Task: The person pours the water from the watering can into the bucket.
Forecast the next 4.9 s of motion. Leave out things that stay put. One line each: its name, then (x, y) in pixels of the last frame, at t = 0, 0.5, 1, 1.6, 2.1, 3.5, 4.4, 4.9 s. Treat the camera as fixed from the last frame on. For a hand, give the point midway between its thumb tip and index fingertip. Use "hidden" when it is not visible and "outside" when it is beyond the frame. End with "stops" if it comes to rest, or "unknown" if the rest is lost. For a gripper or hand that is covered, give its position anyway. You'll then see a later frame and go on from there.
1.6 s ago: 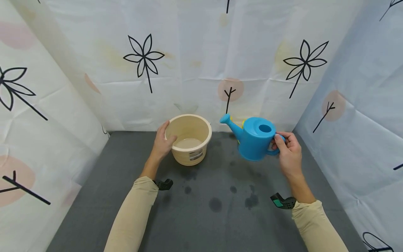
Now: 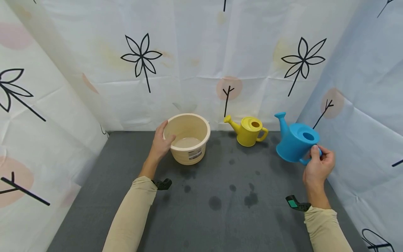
blue watering can: (297, 143) (296, 150) stops
right hand: (318, 145) (314, 153) (309, 156) (304, 158) (306, 150) (264, 129) stops

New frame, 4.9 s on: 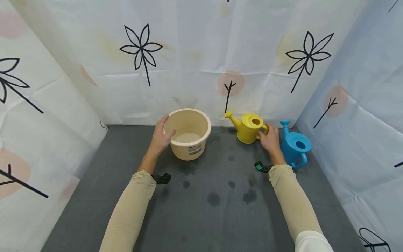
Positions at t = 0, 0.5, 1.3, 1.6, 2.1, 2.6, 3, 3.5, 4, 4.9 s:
yellow watering can: (249, 128) (248, 129) (248, 131) (247, 131) (245, 133) (244, 129) (239, 130) (235, 134) stops
right hand: (264, 127) (261, 131) (259, 134) (259, 134) (259, 133) (259, 128) (255, 128) (250, 131) (249, 131) (247, 123)

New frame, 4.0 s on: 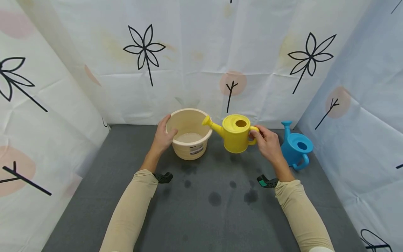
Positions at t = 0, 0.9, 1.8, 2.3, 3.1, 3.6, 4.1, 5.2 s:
right hand: (251, 131) (250, 124) (247, 120) (244, 119) (243, 117) (243, 116) (242, 116) (241, 113)

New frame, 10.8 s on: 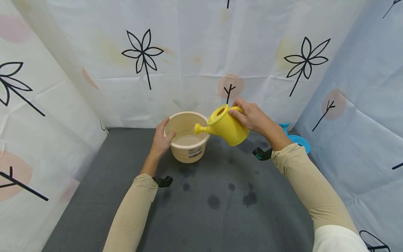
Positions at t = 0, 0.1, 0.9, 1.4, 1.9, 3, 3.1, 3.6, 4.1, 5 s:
right hand: (232, 111) (232, 111) (230, 109) (229, 109) (229, 109) (227, 109) stops

